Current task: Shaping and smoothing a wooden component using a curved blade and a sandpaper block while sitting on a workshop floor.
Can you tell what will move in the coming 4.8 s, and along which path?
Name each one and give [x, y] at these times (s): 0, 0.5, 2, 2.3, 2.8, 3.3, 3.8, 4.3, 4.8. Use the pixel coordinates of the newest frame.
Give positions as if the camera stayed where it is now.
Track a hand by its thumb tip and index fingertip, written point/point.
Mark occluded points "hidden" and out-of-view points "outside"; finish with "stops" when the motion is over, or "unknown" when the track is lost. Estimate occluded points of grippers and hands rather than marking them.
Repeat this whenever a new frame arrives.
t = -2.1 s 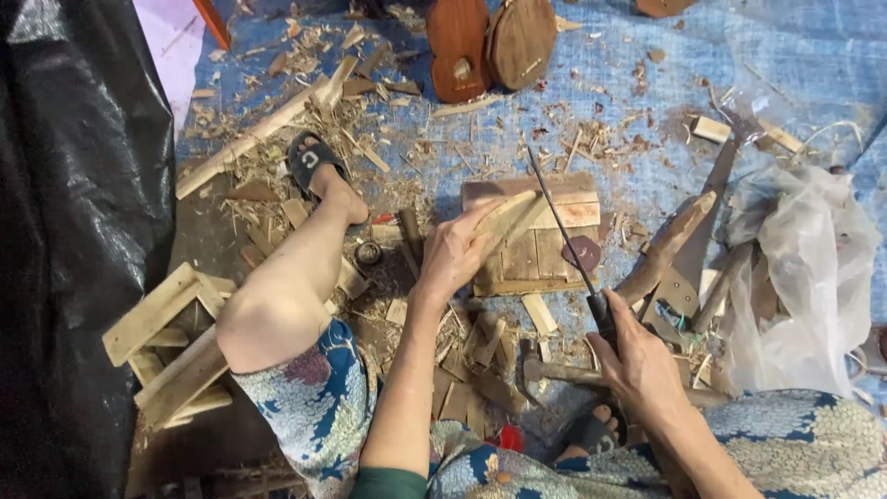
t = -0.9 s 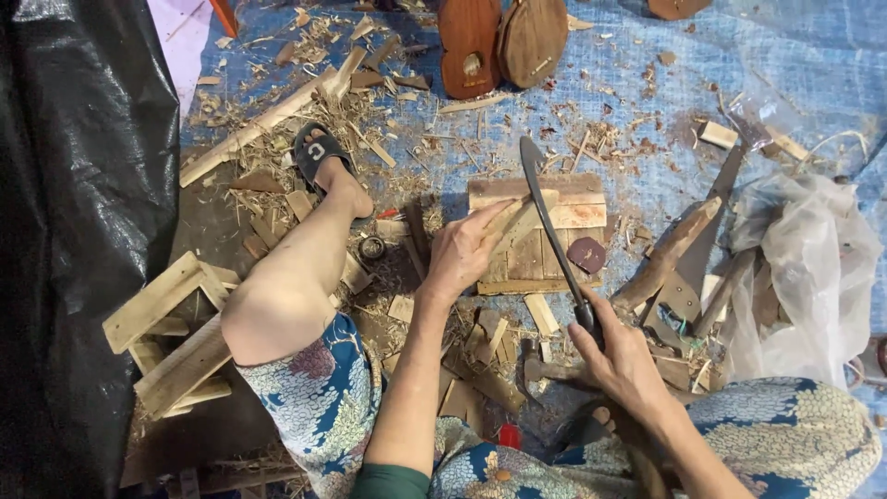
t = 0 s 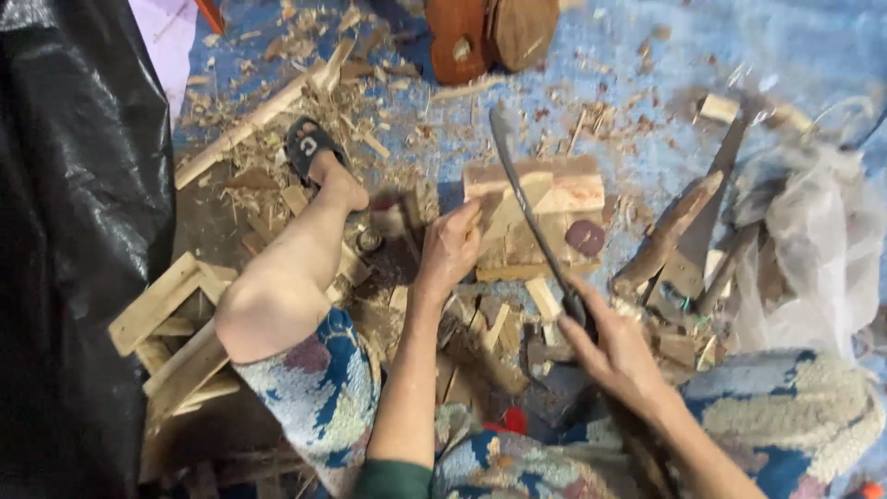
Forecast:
long-handled curved billhook knife: [570, 295] [576, 288] [570, 290] [591, 278] [572, 293] [601, 281] [576, 296] [564, 299] [557, 306]
right hand: [554, 320]/[559, 277] [567, 306]/[569, 263] [560, 312]/[564, 267] [571, 297]/[580, 262] [563, 316]/[564, 271] [585, 297]/[596, 258] [565, 314]/[572, 274] [552, 312]/[561, 265] [552, 328]/[562, 276]

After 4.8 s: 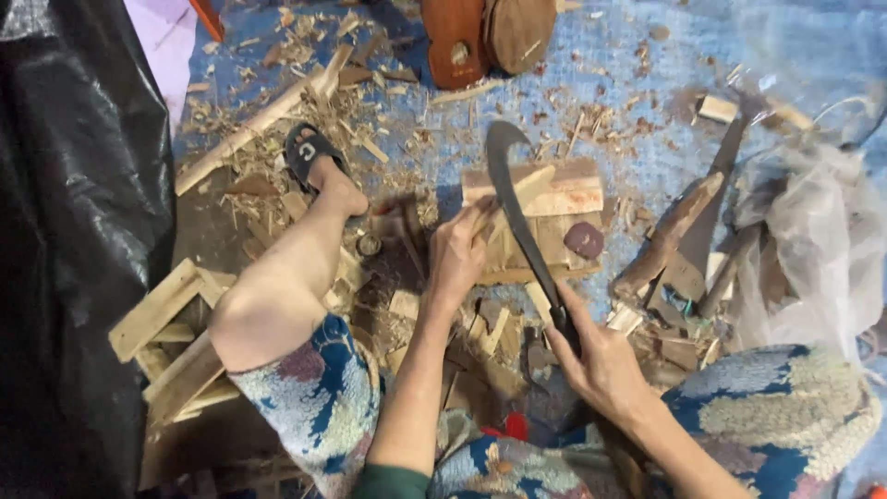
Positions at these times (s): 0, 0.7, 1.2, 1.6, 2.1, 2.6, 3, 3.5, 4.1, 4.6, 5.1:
long-handled curved billhook knife: [557, 309] [563, 303] [552, 296] [544, 293] [562, 275] [578, 281] [599, 287] [576, 262] [580, 237] [586, 223] [583, 211]
round wooden board with braces: [502, 212] [501, 210] [505, 213] [505, 208] [518, 226] [491, 296] [469, 227] [466, 191] [474, 172] stops
left hand: [482, 225]/[490, 197] [480, 226]/[487, 199] [499, 227]/[499, 203] [502, 219]/[507, 204] [514, 222]/[515, 209] [479, 227]/[468, 207] [463, 183]/[441, 187] [461, 166]/[446, 159] [466, 152]/[464, 137] [481, 164]/[485, 147] [474, 161]/[475, 149]
right hand: [552, 331]/[562, 278] [554, 318]/[557, 270] [541, 301]/[554, 262] [524, 292]/[536, 254] [527, 275]/[545, 235] [543, 288]/[548, 251] [580, 256]/[575, 241] [564, 246]/[559, 237] [575, 246]/[575, 234] [581, 227]/[579, 216] [583, 221]/[585, 219]

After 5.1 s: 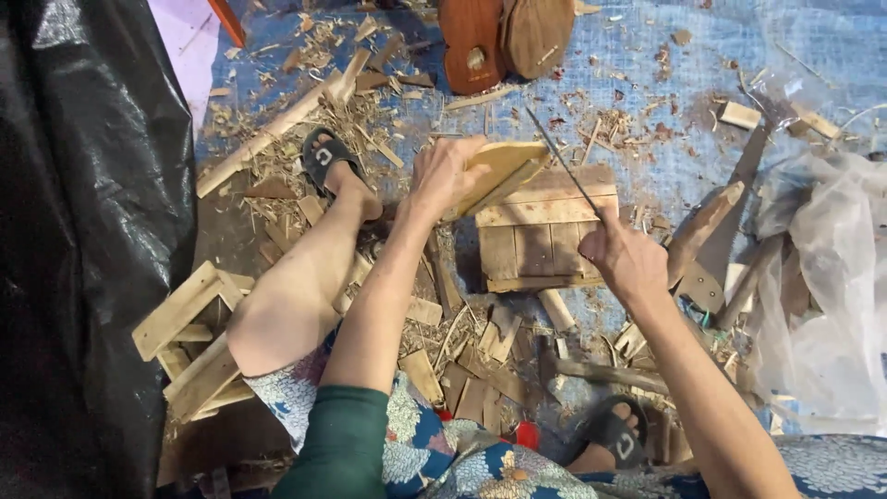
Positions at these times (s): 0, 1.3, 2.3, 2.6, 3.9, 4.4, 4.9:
long-handled curved billhook knife: [600, 216] [614, 217] [617, 209] [623, 215] [623, 215] [626, 201] [624, 210]
right hand: [600, 226]/[602, 224] [614, 232]/[619, 231] [620, 215]/[616, 201] [622, 224]/[620, 212] [626, 222]/[623, 202] [619, 211]/[610, 182] [623, 219]/[622, 197]

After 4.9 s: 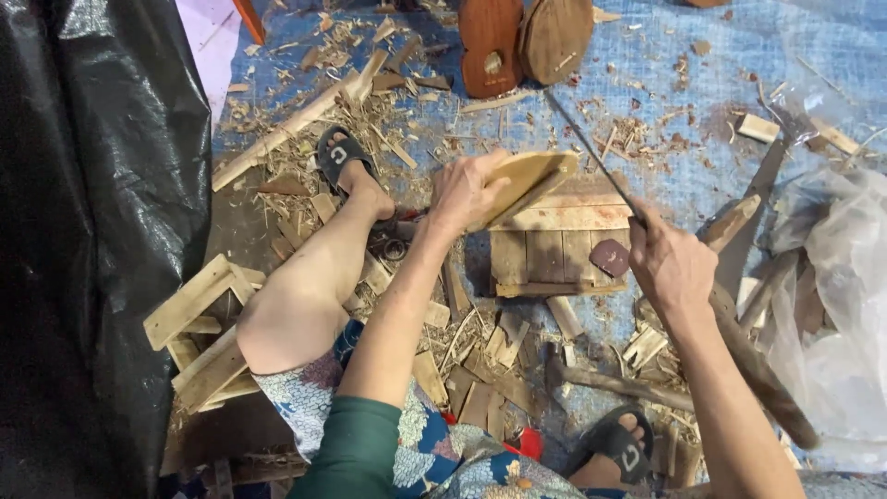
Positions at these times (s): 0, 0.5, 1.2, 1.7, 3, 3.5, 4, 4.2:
long-handled curved billhook knife: [639, 218] [644, 226] [641, 210] [646, 225] [612, 197] [617, 202] [618, 205] [611, 197]
round wooden board with braces: [517, 186] [520, 183] [524, 187] [518, 187] [502, 198] [506, 196] stops
left hand: [510, 177]/[507, 166] [503, 182]/[503, 171] [512, 186]/[512, 169] [490, 191]/[491, 170] [493, 201]/[496, 189] [493, 202]/[495, 193] stops
right hand: [638, 227]/[637, 205] [637, 235]/[641, 222] [639, 222]/[649, 219] [648, 238]/[655, 233] [625, 209]/[624, 209] [642, 220]/[635, 213] [638, 226]/[630, 214] [632, 209]/[628, 208]

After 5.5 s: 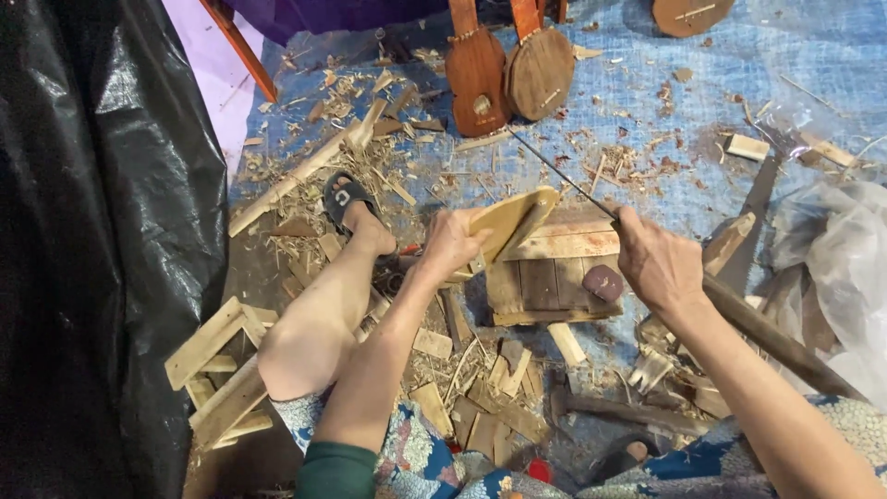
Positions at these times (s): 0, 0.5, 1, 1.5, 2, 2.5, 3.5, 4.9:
long-handled curved billhook knife: [614, 218] [602, 224] [597, 222] [619, 222] [601, 211] [610, 210] [616, 228] [655, 228]
left hand: [489, 232]/[493, 222] [488, 233]/[491, 222] [487, 236]/[489, 219] [487, 237]/[488, 221] [499, 238]/[502, 206] [499, 234]/[501, 205] [501, 237]/[508, 212] [485, 234]/[499, 200]
right hand: [627, 229]/[626, 224] [623, 232]/[618, 229] [616, 233]/[612, 226] [626, 237]/[628, 230] [621, 229]/[609, 213] [631, 231]/[617, 211] [642, 240]/[631, 224] [653, 230]/[667, 234]

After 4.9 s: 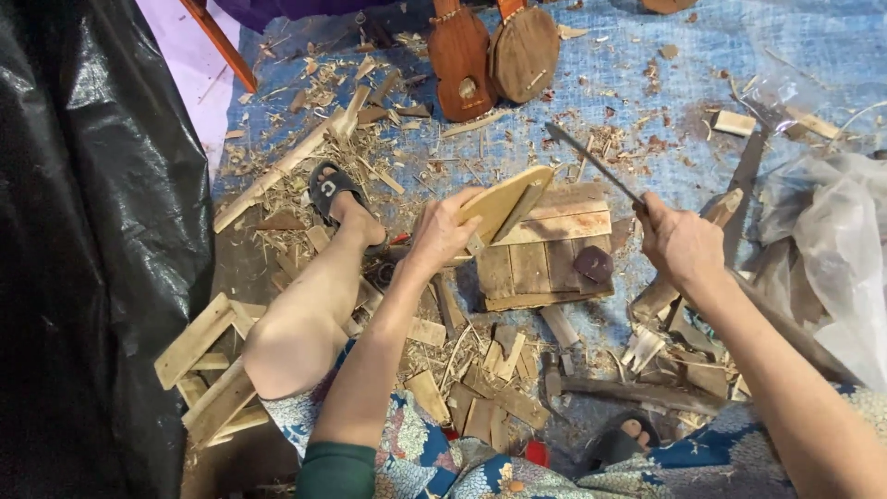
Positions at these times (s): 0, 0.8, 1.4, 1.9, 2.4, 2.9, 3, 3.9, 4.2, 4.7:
long-handled curved billhook knife: [642, 207] [615, 222] [620, 221] [625, 208] [589, 212] [602, 188] [600, 196] [584, 211] [588, 204] [589, 200]
round wooden board with braces: [499, 205] [481, 223] [485, 224] [484, 228] [519, 227] [485, 213] [477, 209] [486, 211] stops
left hand: [472, 221]/[485, 186] [469, 212]/[493, 155] [480, 206]/[493, 165] [479, 225]/[485, 199] [510, 243]/[513, 221] [464, 223]/[464, 206] [457, 221]/[458, 210] [459, 227]/[462, 209] stops
right hand: [640, 209]/[654, 212] [616, 232]/[623, 230] [618, 228]/[619, 216] [620, 222]/[622, 216] [548, 222]/[565, 228] [588, 191]/[591, 182] [591, 198]/[594, 195] [575, 221]/[587, 218] [581, 211]/[591, 210] [594, 209]/[598, 211]

